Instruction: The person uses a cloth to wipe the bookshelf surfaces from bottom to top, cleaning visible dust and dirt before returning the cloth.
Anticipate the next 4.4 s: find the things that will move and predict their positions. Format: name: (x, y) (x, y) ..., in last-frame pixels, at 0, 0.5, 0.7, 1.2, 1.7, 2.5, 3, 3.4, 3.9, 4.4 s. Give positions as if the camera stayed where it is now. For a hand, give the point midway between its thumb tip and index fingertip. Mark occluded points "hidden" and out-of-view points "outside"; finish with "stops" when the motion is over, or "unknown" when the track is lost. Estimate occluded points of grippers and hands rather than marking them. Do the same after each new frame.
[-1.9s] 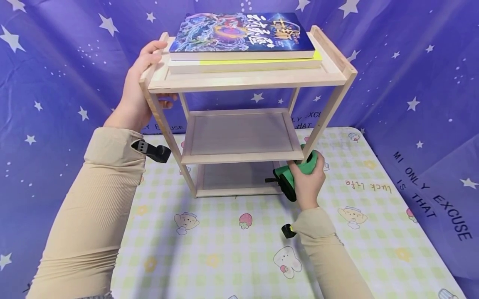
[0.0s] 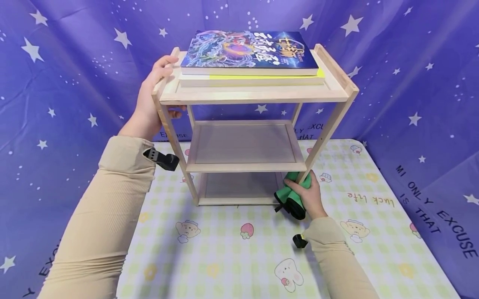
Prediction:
green cloth with black trim: (293, 196) (291, 198) (290, 198) (289, 199) (288, 201) (298, 194) (301, 189) (300, 191) (294, 197) (290, 204)
right hand: (298, 174) (296, 180) (296, 179) (296, 183) (297, 185) (302, 173) (306, 164) (302, 170) (299, 178) (298, 187)

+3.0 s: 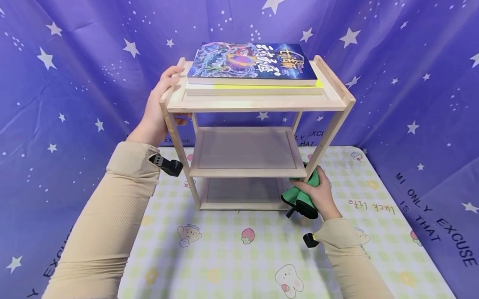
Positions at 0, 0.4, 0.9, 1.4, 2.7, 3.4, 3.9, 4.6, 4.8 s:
green cloth with black trim: (301, 195) (300, 197) (295, 202) (290, 210) (289, 230) (248, 216) (220, 203) (198, 202) (199, 201)
right hand: (306, 171) (302, 176) (300, 184) (299, 193) (297, 211) (247, 196) (219, 181) (196, 185) (194, 185)

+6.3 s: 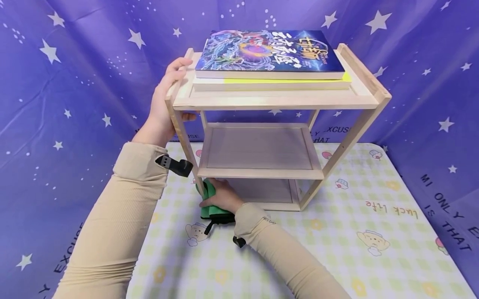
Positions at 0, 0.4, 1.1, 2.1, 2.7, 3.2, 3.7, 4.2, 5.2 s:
green cloth with black trim: (212, 204) (213, 206) (211, 207) (208, 204) (208, 198) (210, 195) (201, 197) (202, 198) (204, 203)
right hand: (206, 192) (208, 197) (211, 194) (211, 183) (209, 179) (202, 176) (198, 173) (200, 173) (202, 180)

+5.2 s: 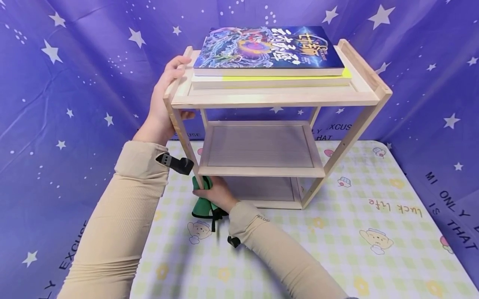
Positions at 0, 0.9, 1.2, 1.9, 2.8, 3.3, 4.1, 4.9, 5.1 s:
green cloth with black trim: (205, 201) (207, 205) (208, 205) (212, 208) (212, 206) (210, 202) (204, 202) (206, 207) (208, 209)
right hand: (203, 178) (205, 186) (206, 188) (210, 192) (215, 183) (215, 178) (212, 177) (215, 191) (216, 195)

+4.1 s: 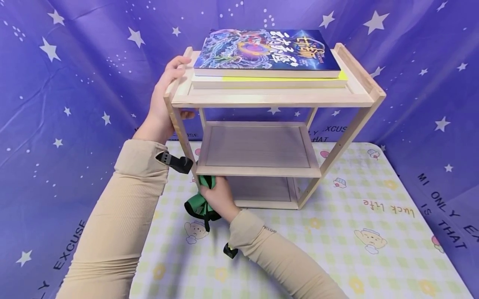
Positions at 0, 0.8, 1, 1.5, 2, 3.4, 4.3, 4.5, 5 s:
green cloth with black trim: (201, 202) (203, 207) (205, 209) (212, 217) (221, 214) (257, 147) (249, 163) (246, 163) (234, 160)
right hand: (209, 177) (213, 191) (213, 195) (218, 202) (226, 201) (243, 150) (229, 179) (225, 176) (212, 171)

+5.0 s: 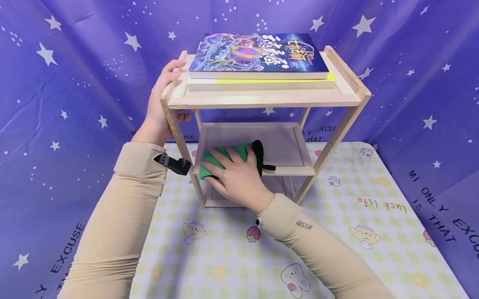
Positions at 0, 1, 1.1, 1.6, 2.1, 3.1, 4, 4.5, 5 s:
green cloth with black trim: (230, 159) (247, 158) (251, 158) (278, 158) (279, 158) (278, 158) (277, 139) (269, 141) (256, 144)
left hand: (190, 67) (189, 68) (190, 69) (189, 69) (189, 68) (195, 58) stops
right hand: (209, 171) (229, 167) (235, 167) (261, 163) (262, 164) (261, 161) (260, 138) (252, 142) (238, 147)

